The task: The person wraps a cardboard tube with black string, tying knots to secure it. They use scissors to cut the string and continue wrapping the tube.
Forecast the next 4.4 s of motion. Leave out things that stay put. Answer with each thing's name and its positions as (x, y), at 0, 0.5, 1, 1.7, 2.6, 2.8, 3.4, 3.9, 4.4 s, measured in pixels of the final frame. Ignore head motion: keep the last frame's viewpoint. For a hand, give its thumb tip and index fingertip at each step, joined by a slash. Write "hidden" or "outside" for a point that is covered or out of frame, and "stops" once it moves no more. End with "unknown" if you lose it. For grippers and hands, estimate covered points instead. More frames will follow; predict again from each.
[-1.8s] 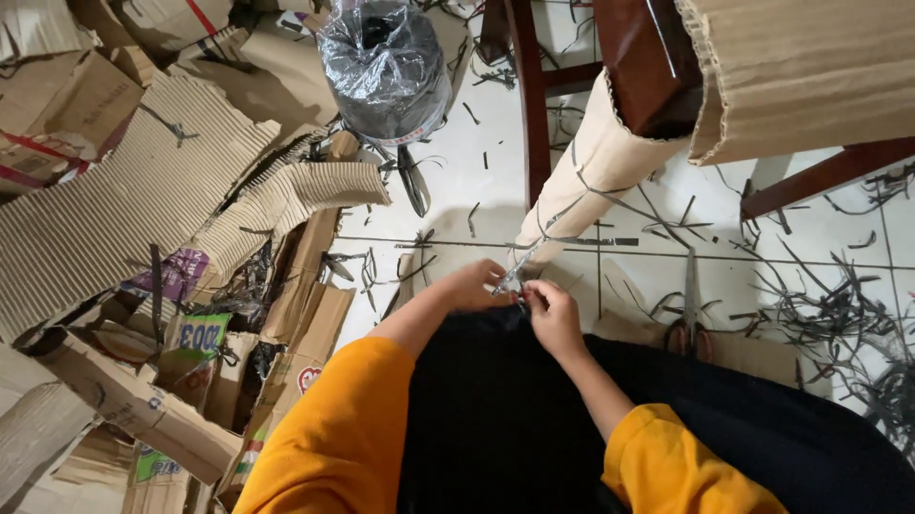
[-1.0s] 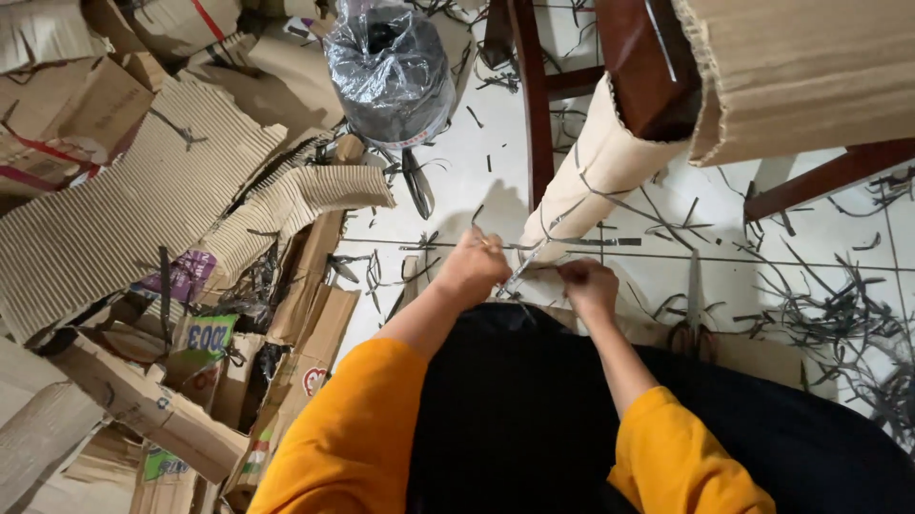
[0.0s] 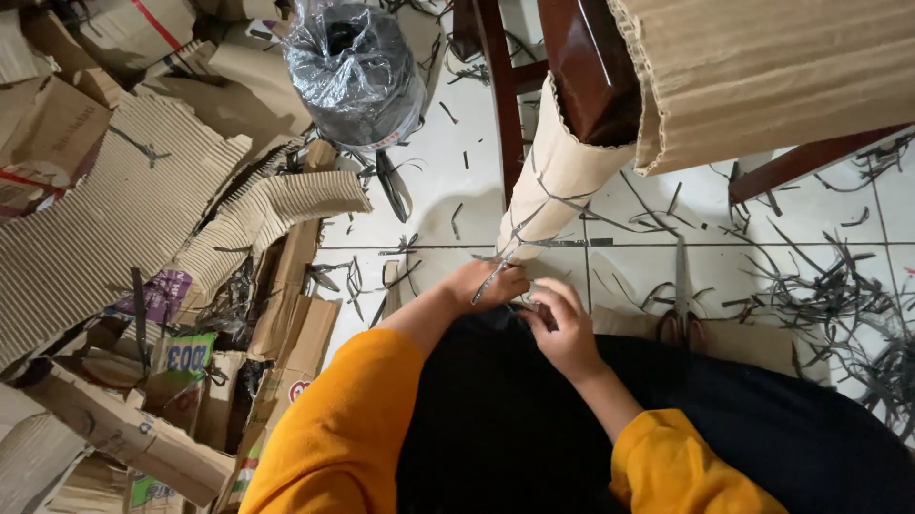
scissors with black and pink handles: (681, 303) (681, 303) (681, 303) (681, 303) (681, 303) (681, 303) (677, 291) (617, 362) (607, 363)
short black tying string: (518, 288) (515, 279) (509, 271) (501, 279) (515, 263) (515, 263) (515, 263) (515, 263) (504, 268)
left hand: (522, 285)/(519, 288) (515, 288)/(510, 279) (510, 272)/(502, 262) (496, 273)/(487, 257) (507, 296)/(486, 253) (564, 369)/(549, 311) (516, 319)/(500, 302) (529, 260)/(520, 275) (500, 275)/(496, 278)
right hand: (527, 308)/(533, 296) (522, 283)/(522, 285) (515, 277)/(515, 277) (511, 283)/(509, 275) (577, 300)/(568, 295) (675, 297)/(675, 295) (659, 319)/(680, 326) (619, 378)/(606, 368) (615, 391)/(611, 389)

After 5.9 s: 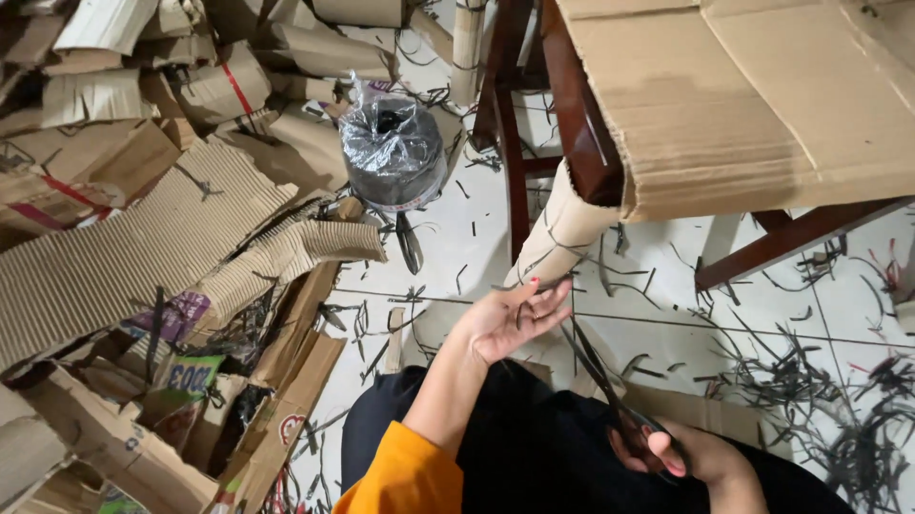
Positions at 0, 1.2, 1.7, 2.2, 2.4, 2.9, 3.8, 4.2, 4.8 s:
scissors with black and pink handles: (608, 393) (543, 346) (553, 350) (592, 394) (587, 401) (611, 377) (595, 396) (597, 392) (603, 398)
left hand: (538, 284)/(543, 289) (501, 305)/(496, 333) (495, 305)/(488, 337) (492, 241)/(522, 251) (559, 238)/(572, 299) (535, 271)/(557, 304) (482, 314)/(481, 326) (466, 328)/(467, 317) (406, 306)/(414, 292)
right hand: (625, 418)/(650, 463) (586, 363)/(556, 400) (616, 363)/(581, 405) (632, 416)/(606, 421) (602, 422)/(609, 449) (637, 391)/(611, 432) (600, 423)/(610, 424) (596, 413)/(612, 414) (494, 382)/(482, 354)

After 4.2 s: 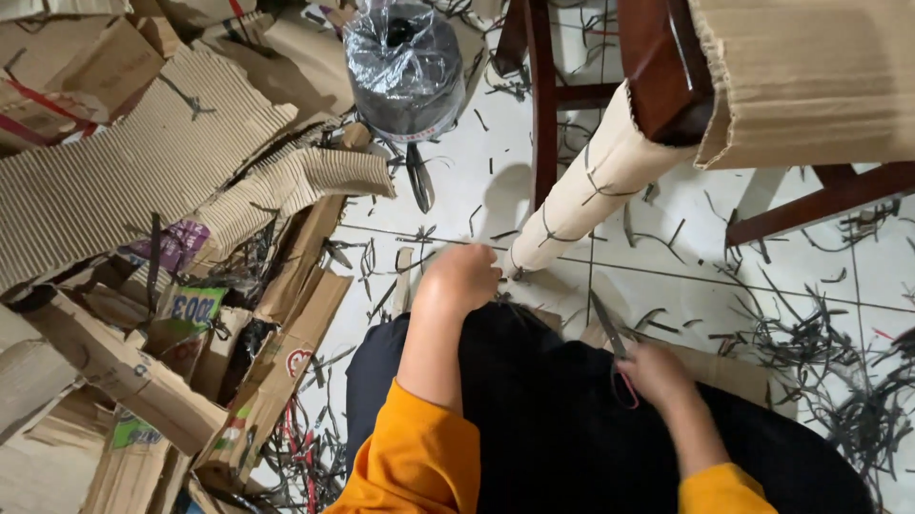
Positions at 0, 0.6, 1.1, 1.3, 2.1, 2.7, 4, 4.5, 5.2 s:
scissors with black and pink handles: (615, 346) (621, 353) (629, 334) (628, 343) (635, 352) (638, 358) (621, 346) hidden hidden
left hand: (488, 277)/(489, 265) (423, 249)/(432, 234) (458, 259)/(459, 248) (508, 273)/(494, 262) (569, 305)/(576, 317) (537, 383)/(544, 366) (548, 335)/(550, 338) (326, 374)/(345, 369) (275, 504)/(268, 488)
right hand: (611, 365)/(626, 367) (509, 329)/(499, 301) (614, 364)/(628, 358) (628, 357)/(649, 350) (640, 367)/(650, 373) (633, 379)/(638, 377) (631, 365)/(642, 375) (548, 320)/(542, 316) (281, 458)/(280, 458)

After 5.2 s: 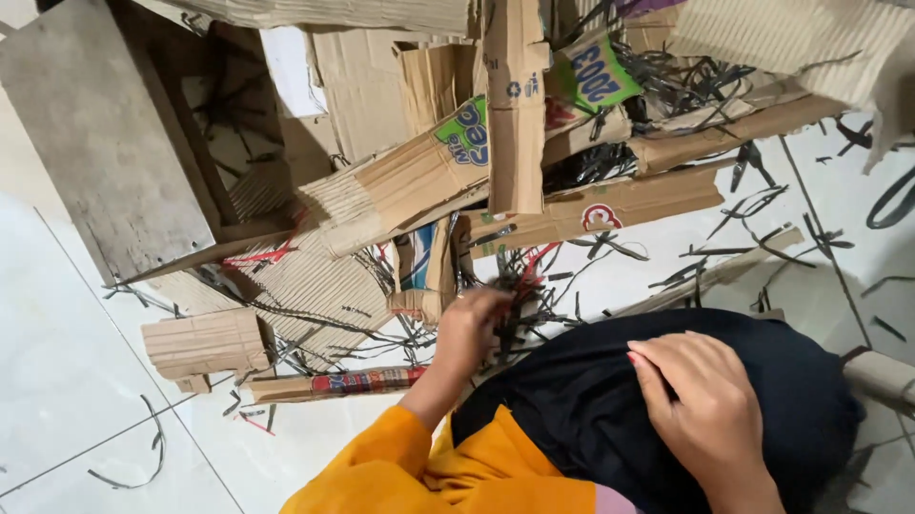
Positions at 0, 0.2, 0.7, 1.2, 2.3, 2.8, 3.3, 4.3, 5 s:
long black plastic string: (508, 297) (570, 358) (694, 404) outside outside outside outside outside outside
cardboard strip with red round logo: (593, 214) (606, 231) (634, 232) stops
left hand: (500, 311)/(510, 297) (548, 358)/(575, 365) (650, 411)/(665, 343) outside outside outside (909, 474)/(911, 466) outside outside
right hand: (640, 355)/(633, 350) (617, 369)/(609, 338) (778, 424)/(784, 417) outside outside outside outside outside outside

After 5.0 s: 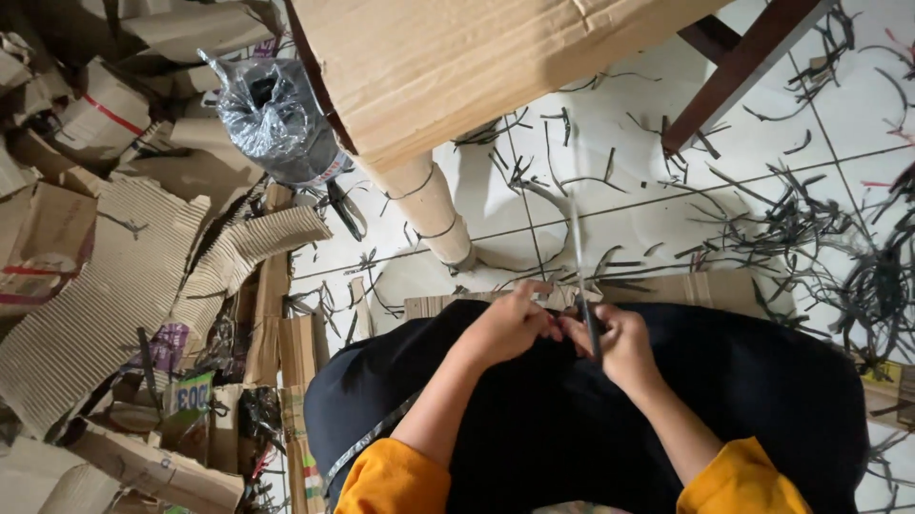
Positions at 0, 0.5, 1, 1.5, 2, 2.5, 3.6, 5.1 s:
scissors with black and pink handles: (583, 293) (645, 230) (688, 213) (559, 328) (565, 331) (619, 289) (615, 229) (615, 229)
long black plastic string: (555, 317) (553, 306) (521, 275) (508, 272) (517, 294) (515, 291) (553, 258) (565, 264)
left hand: (540, 318)/(553, 289) (512, 319)/(521, 334) (481, 274)/(488, 277) (518, 279)/(502, 261) (522, 279)/(496, 261) (518, 268)/(523, 266) (543, 246)/(531, 217) (552, 258)/(540, 224)
right hand: (560, 320)/(575, 339) (656, 254)/(672, 254) (667, 249)/(689, 253) (572, 363)/(575, 376) (595, 362)/(585, 379) (619, 306)/(645, 308) (564, 254)/(564, 247) (572, 271)/(581, 263)

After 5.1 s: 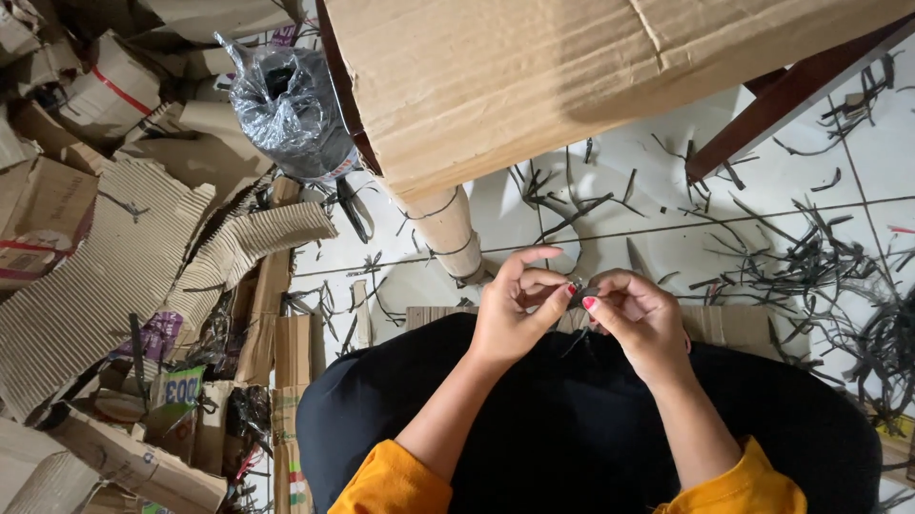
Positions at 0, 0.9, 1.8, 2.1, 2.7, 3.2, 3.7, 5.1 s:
long black plastic string: (579, 297) (589, 314) (580, 319) (578, 316) (580, 311) (579, 312) (576, 307) (518, 321)
left hand: (568, 291)/(557, 254) (589, 306)/(583, 284) (583, 297)/(578, 292) (580, 292)/(578, 290) (581, 297)/(581, 290) (578, 296)/(580, 293) (566, 280)/(569, 280) (493, 254)/(505, 268)
right hand: (586, 304)/(595, 296) (590, 300)/(602, 301) (583, 310)/(594, 304) (591, 304)/(601, 304) (588, 302)/(599, 287) (585, 301)/(594, 292) (594, 297)/(598, 300) (589, 338)/(596, 337)

